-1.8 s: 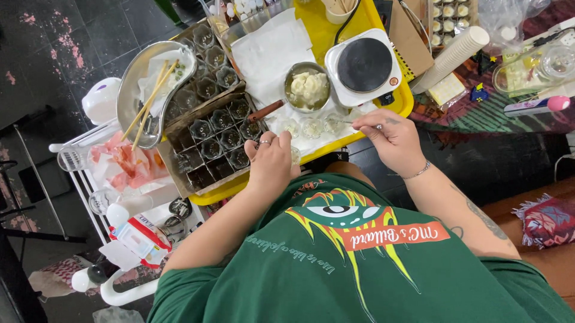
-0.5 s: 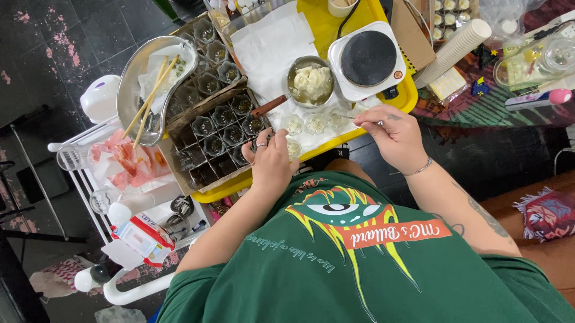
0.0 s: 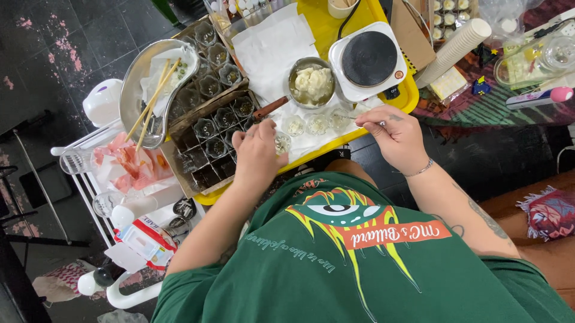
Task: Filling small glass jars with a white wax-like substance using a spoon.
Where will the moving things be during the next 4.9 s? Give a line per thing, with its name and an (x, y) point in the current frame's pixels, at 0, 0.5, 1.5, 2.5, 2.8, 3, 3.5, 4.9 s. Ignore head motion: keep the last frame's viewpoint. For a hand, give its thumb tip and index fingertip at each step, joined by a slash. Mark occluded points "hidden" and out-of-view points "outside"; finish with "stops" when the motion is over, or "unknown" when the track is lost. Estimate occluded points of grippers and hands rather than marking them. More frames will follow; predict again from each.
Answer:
thin metal spoon: (359, 119) (358, 122) (358, 123) (360, 128) (364, 123) (356, 130) (357, 126) (342, 136)
small faceted glass jar: (280, 143) (267, 113) (274, 110) (271, 114) stops
left hand: (286, 157)/(272, 128) (273, 127)/(258, 97) (283, 122)/(269, 100) (338, 141)/(330, 111) (331, 142)/(327, 118) (331, 142)/(325, 120) (326, 143)/(317, 119) (328, 139)/(313, 120)
right hand: (364, 125)/(362, 122) (365, 125)/(363, 123) (364, 129)/(358, 125) (371, 130)/(367, 127) (376, 121)/(370, 119) (366, 133)/(361, 128) (371, 126)/(365, 127) (354, 137)/(350, 135)

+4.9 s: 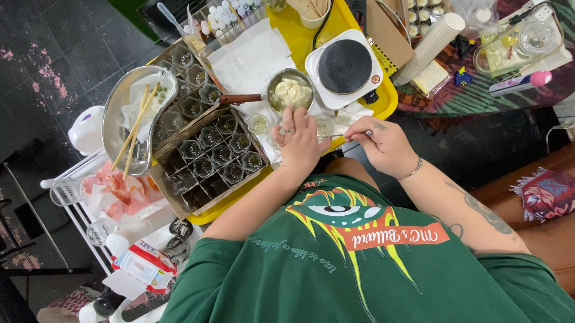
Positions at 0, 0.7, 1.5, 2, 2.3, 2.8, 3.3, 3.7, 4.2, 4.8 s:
thin metal spoon: (341, 135) (344, 131) (350, 119) (355, 121) (358, 120) (361, 119) (362, 120) (361, 120) (360, 122) (363, 113)
left hand: (327, 140)/(310, 123) (328, 144)/(321, 121) (297, 126)/(276, 113) (314, 110)/(251, 87) (321, 109)/(266, 86) (318, 118)/(272, 90) (334, 130)/(317, 102) (336, 137)/(318, 112) (345, 138)/(326, 120) (344, 136)/(334, 119)
right hand: (354, 135)/(350, 134) (354, 130)/(350, 129) (367, 120)/(358, 120) (369, 120)/(363, 122) (372, 118)/(364, 120) (375, 116)/(367, 119) (375, 118)/(367, 121) (375, 119)/(367, 120) (376, 120)/(366, 125) (379, 110)/(370, 114)

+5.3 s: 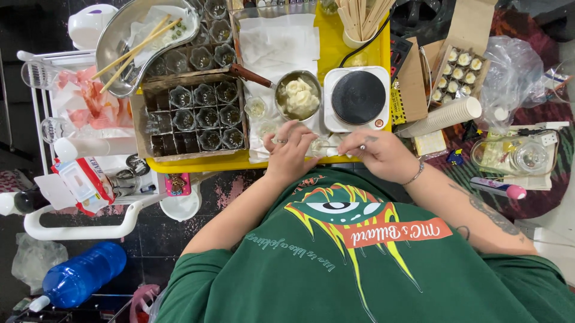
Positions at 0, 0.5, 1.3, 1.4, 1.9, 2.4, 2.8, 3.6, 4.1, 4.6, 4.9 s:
thin metal spoon: (340, 146) (351, 140) (335, 112) (332, 110) (323, 109) (322, 106) (326, 107) (328, 107) (332, 107) (337, 106) (347, 107)
small faceted glass jar: (320, 144) (316, 144) (290, 109) (287, 103) (288, 98) (286, 100) (288, 100) (295, 99) (298, 96) (302, 96) (308, 97)
left hand: (317, 157)/(314, 136) (317, 156)/(314, 136) (291, 125)/(284, 100) (288, 122)/(280, 96) (283, 116)/(277, 88) (287, 111)/(283, 94) (289, 113)/(287, 93) (293, 114)/(295, 89) (294, 112)/(296, 88) (295, 111)/(296, 85) (297, 110)/(305, 80)
right hand: (352, 151)/(344, 152) (369, 143)/(365, 145) (354, 115)/(347, 116) (351, 113)/(345, 113) (343, 111)/(336, 111) (344, 110)/(337, 109) (347, 110)/(340, 109) (350, 111)/(343, 110) (351, 111)/(344, 110) (356, 111)/(349, 110) (366, 112)/(359, 114)

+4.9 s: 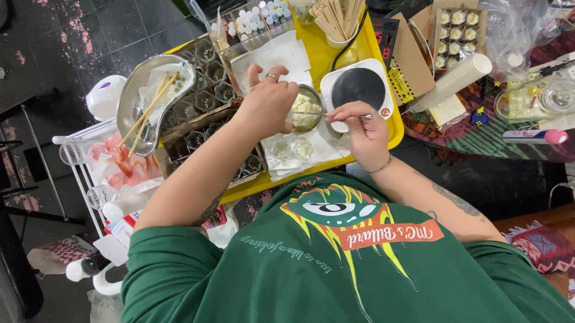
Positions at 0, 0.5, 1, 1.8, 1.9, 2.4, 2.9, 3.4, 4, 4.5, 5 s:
thin metal spoon: (327, 115) (333, 113) (324, 118) (328, 117) (327, 117) (326, 117) (332, 152) (324, 154) (324, 157) (333, 150) (324, 139)
small faceted glass jar: (287, 117) (282, 116) (278, 116) (199, 157) (196, 167) (205, 177) (208, 179) stops
left hand: (285, 128)/(284, 99) (285, 129)/(287, 98) (280, 131)/(275, 106) (212, 163)/(185, 155) (209, 170)/(184, 165) (211, 183)/(190, 181) (275, 165)/(265, 152) (310, 161)/(301, 137) (309, 162)/(306, 140) (305, 161)/(310, 137) (321, 154)/(290, 144)
right hand: (346, 114)/(341, 118) (356, 115)/(349, 117) (342, 119)/(336, 122) (349, 116)/(345, 115) (347, 115)/(343, 113) (349, 115)/(345, 113) (346, 148)/(339, 152) (337, 156)/(331, 156) (333, 157)/(329, 158) (347, 149)/(343, 152) (335, 134)/(333, 136)

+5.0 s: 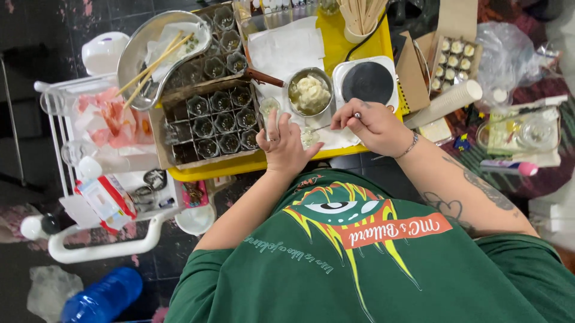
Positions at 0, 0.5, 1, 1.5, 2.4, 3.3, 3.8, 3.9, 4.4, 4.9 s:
thin metal spoon: (332, 124) (328, 115) (329, 114) (330, 116) (334, 128) (330, 132) (336, 132) (335, 136) stops
left hand: (323, 143)/(294, 127) (313, 143)/(304, 126) (314, 145)/(307, 124) (314, 147)/(307, 126) (310, 142)/(308, 120) (307, 142)/(304, 119) (308, 145)/(303, 123) (309, 145)/(305, 123) (310, 146)/(311, 123) (312, 150)/(309, 124)
right hand: (345, 120)/(342, 122) (341, 108)/(335, 114) (343, 107)/(337, 112) (343, 109)/(338, 114) (347, 130)/(347, 134) (345, 133)/(344, 139) (352, 130)/(347, 133) (351, 135)/(347, 139) (350, 136)/(341, 136) (350, 137)/(345, 138)

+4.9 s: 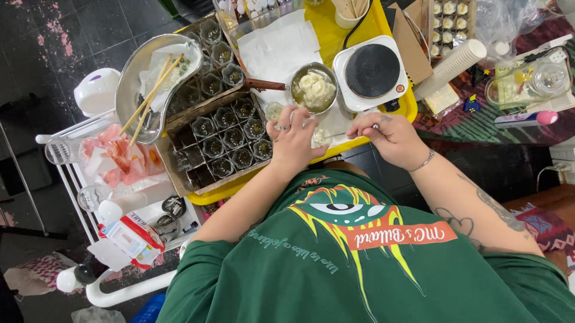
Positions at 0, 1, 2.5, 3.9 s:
thin metal spoon: (349, 132) (355, 136) (328, 98) (317, 106)
small faceted glass jar: (320, 137) (323, 141) (281, 114) hidden
left hand: (324, 148)/(316, 124) (328, 152)/(326, 130) (290, 125)/(277, 105) (273, 94)/(269, 95)
right hand: (362, 130)/(357, 131) (370, 136)/(368, 139) (368, 90)/(357, 95) (335, 107)/(333, 113)

